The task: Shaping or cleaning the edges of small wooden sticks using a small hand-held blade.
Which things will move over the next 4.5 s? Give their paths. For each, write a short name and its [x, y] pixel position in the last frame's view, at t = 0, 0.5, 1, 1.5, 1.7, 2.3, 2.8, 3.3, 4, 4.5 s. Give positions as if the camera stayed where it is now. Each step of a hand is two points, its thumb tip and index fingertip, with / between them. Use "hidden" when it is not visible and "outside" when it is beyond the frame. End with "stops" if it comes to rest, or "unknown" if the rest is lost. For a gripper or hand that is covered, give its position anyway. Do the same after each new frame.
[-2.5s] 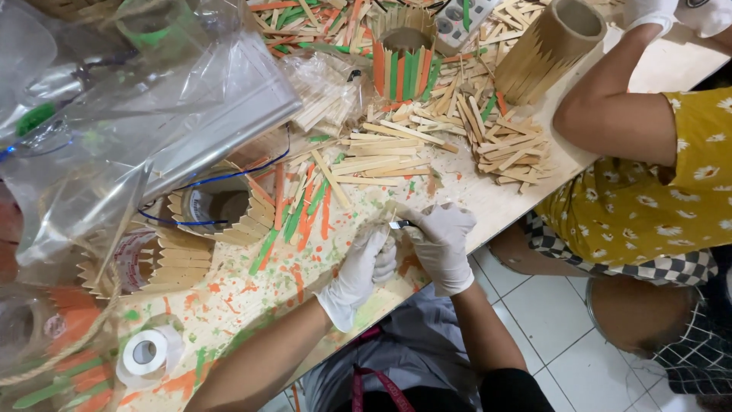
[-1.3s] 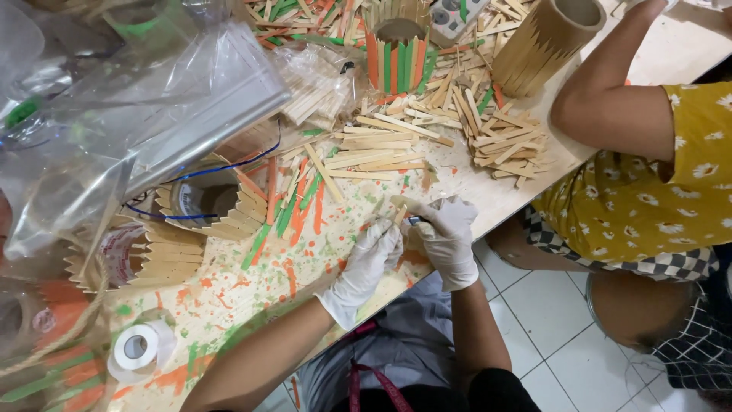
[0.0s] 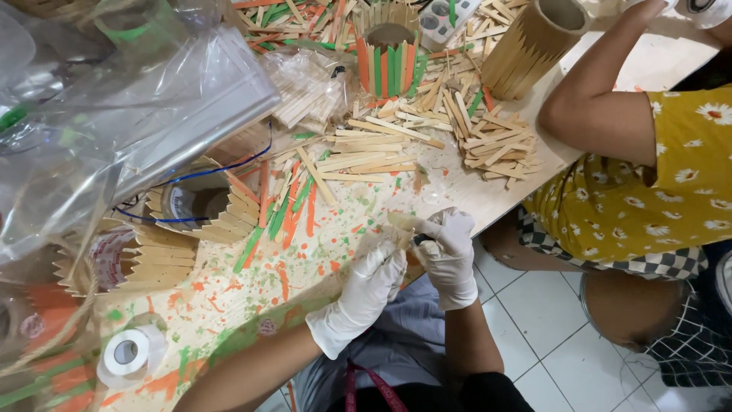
small black-handled craft knife: [421, 239] [449, 198] [425, 234] [421, 239] [422, 239] [420, 239] [428, 220] [421, 242] [433, 203] [423, 244]
plain wooden craft stick: [403, 241] [400, 238] [397, 234] [401, 242] [401, 245] [394, 234] [418, 273] [396, 243] [423, 278] [396, 241]
left hand: [402, 250]/[397, 270] [399, 262]/[401, 260] [394, 250]/[397, 263] [397, 249]/[399, 261] [395, 252]/[398, 265] [391, 244]/[392, 250] [404, 273]/[412, 275] [388, 257]/[396, 264] [401, 275]/[410, 283] [391, 251]/[395, 247]
right hand: [408, 230]/[409, 223] [450, 206]/[433, 184] [423, 239]/[413, 213] [419, 242]/[407, 214] [422, 242]/[408, 217] [412, 239]/[409, 219] [422, 216]/[417, 215] [426, 247]/[406, 225] [435, 217]/[424, 201] [418, 243]/[415, 216]

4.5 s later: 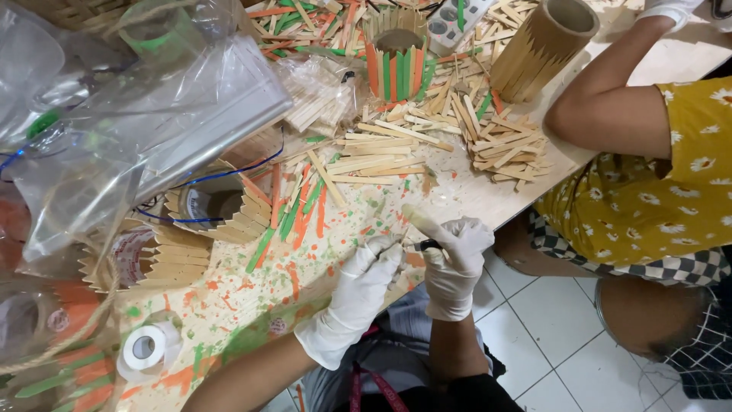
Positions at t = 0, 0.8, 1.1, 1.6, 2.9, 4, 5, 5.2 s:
small black-handled craft knife: [429, 245] [453, 234] [429, 249] [428, 248] [430, 247] [429, 248] [454, 237] [438, 255]
plain wooden craft stick: [403, 243] [405, 250] [403, 252] [398, 244] [408, 252] [420, 271] [405, 260] [402, 260]
left hand: [398, 252]/[402, 249] [404, 263]/[398, 268] [398, 266]/[398, 259] [398, 258]/[401, 256] [402, 266]/[409, 278] [415, 284]/[420, 278] [405, 275]/[400, 279] [397, 277]/[394, 279]
right hand: [423, 244]/[420, 217] [450, 238]/[440, 209] [424, 244]/[415, 220] [428, 250]/[419, 218] [431, 255]/[413, 229] [435, 255]/[405, 235] [457, 247]/[437, 211] [441, 265]/[418, 237]

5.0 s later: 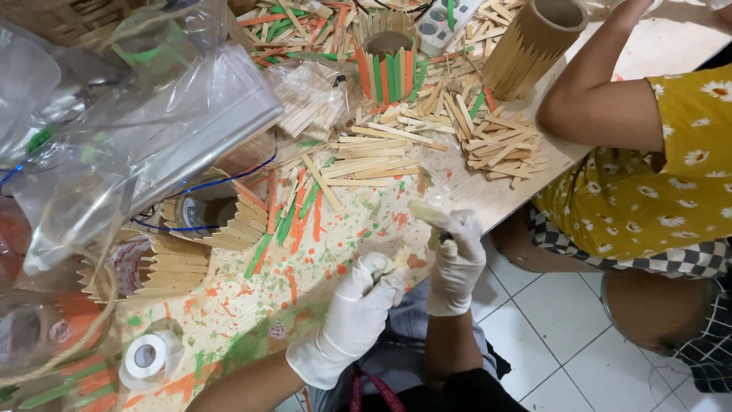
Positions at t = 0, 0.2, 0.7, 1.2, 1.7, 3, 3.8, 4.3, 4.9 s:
small black-handled craft knife: [443, 236] [428, 254] [430, 252] [419, 253] [419, 260] [418, 251] [418, 252] [439, 229] [463, 238]
plain wooden craft stick: [398, 260] [395, 260] [400, 258] [398, 261] [399, 261] [396, 253] [397, 257] [387, 247] [391, 245]
left hand: [399, 275]/[393, 279] [390, 277]/[387, 279] [389, 271]/[397, 267] [394, 278]/[389, 268] [392, 276]/[387, 270] [383, 264]/[392, 281] [392, 274]/[388, 261] [379, 259]/[387, 261] [383, 246]/[391, 246]
right hand: [445, 245]/[425, 210] [429, 264]/[408, 237] [427, 257]/[415, 216] [423, 252]/[410, 226] [420, 264]/[403, 229] [420, 258]/[403, 219] [419, 257]/[404, 226] [439, 235]/[424, 205] [455, 251]/[431, 220]

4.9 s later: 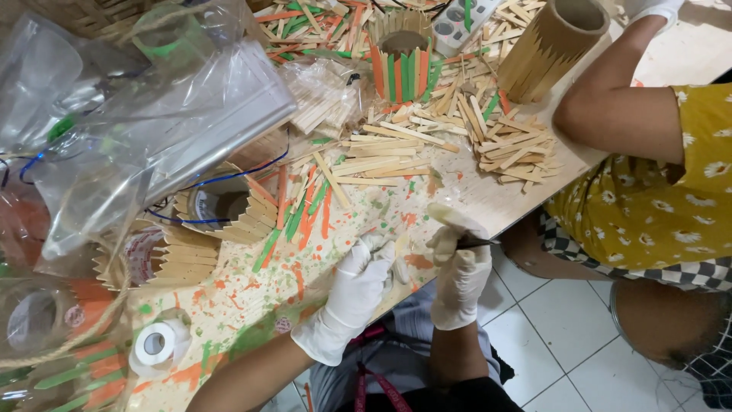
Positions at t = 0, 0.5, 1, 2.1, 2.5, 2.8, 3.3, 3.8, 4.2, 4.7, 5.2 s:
small black-handled craft knife: [472, 241] [465, 245] [589, 133] [399, 185] [377, 187] [401, 189] [434, 204] [418, 215] [418, 218] [412, 217] [406, 215]
plain wooden craft stick: [399, 246] [427, 249] hidden hidden hidden hidden hidden hidden hidden hidden hidden
plain wooden craft stick: hidden hidden hidden hidden hidden [367, 199] [403, 211] [381, 200] [388, 206] stops
left hand: [391, 247]/[399, 247] [406, 259]/[409, 246] [396, 245]/[401, 267] [395, 244]/[402, 241] [394, 235]/[399, 251] [383, 231]/[385, 220] [385, 229]/[382, 222] [371, 215]/[371, 204] [375, 216]/[370, 214] [382, 217]/[377, 209] [377, 225]/[376, 214]
right hand: [464, 255]/[441, 222] [446, 234]/[451, 242] [561, 146]/[570, 155] [405, 191]/[397, 181] [392, 196]/[393, 190] [401, 206]/[399, 194] [416, 220]/[415, 206] [424, 221]/[418, 226] [423, 221]/[424, 231] [437, 221]/[426, 219] [408, 214]/[406, 184]

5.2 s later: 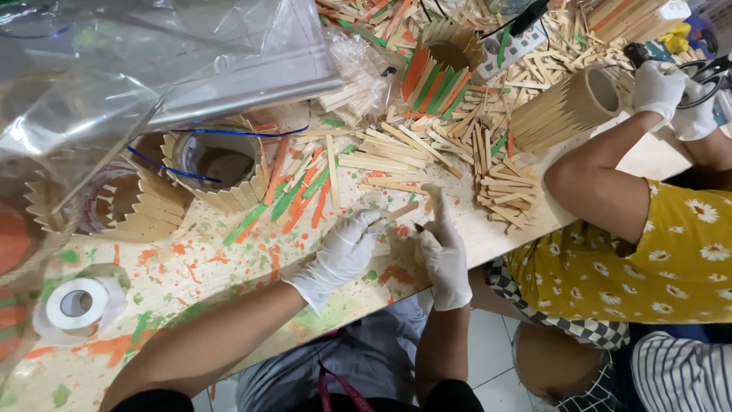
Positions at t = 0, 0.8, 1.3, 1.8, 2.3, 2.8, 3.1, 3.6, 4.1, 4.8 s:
left hand: [383, 229]/[385, 217] [383, 227]/[376, 226] [381, 227]/[373, 232] [381, 221]/[372, 227] [379, 220]/[374, 220] [385, 218]/[375, 213] [382, 220]/[377, 212] [373, 228]/[379, 210] [376, 231]/[381, 214] [377, 234]/[388, 218]
right hand: [423, 228]/[429, 198] [411, 231]/[422, 197] [415, 233]/[419, 205] [412, 233]/[419, 205] [414, 229]/[418, 201] [412, 225]/[418, 197] [413, 229]/[418, 202] [413, 231]/[420, 202] [411, 235]/[415, 204] [422, 239]/[424, 211]

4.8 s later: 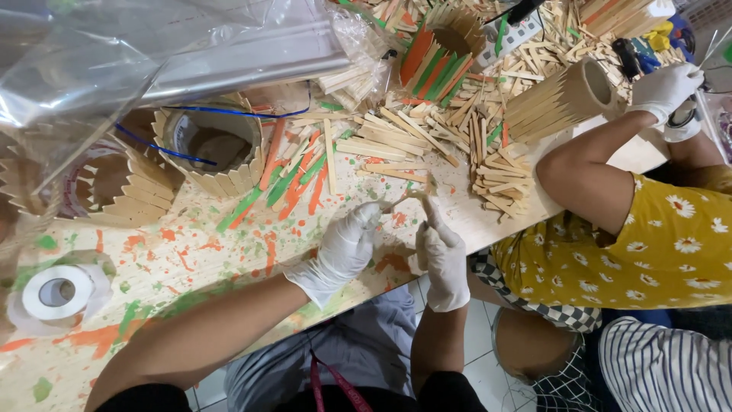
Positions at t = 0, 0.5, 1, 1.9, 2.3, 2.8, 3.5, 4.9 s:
small black-handled craft knife: hidden hidden [467, 220] [581, 223] [505, 224] hidden hidden hidden
left hand: [379, 220]/[391, 204] [370, 218]/[376, 208] [387, 216]/[391, 216] [384, 220]/[392, 228] [377, 225]/[380, 217] [383, 208]/[387, 208] [371, 215]/[381, 215] [371, 224]/[379, 214]
right hand: [424, 225]/[427, 197] [448, 211]/[425, 200] [461, 211]/[452, 198] [573, 226]/[573, 211] [504, 237]/[499, 206] [397, 207]/[393, 184] [396, 223]/[398, 192] [394, 219]/[395, 196]

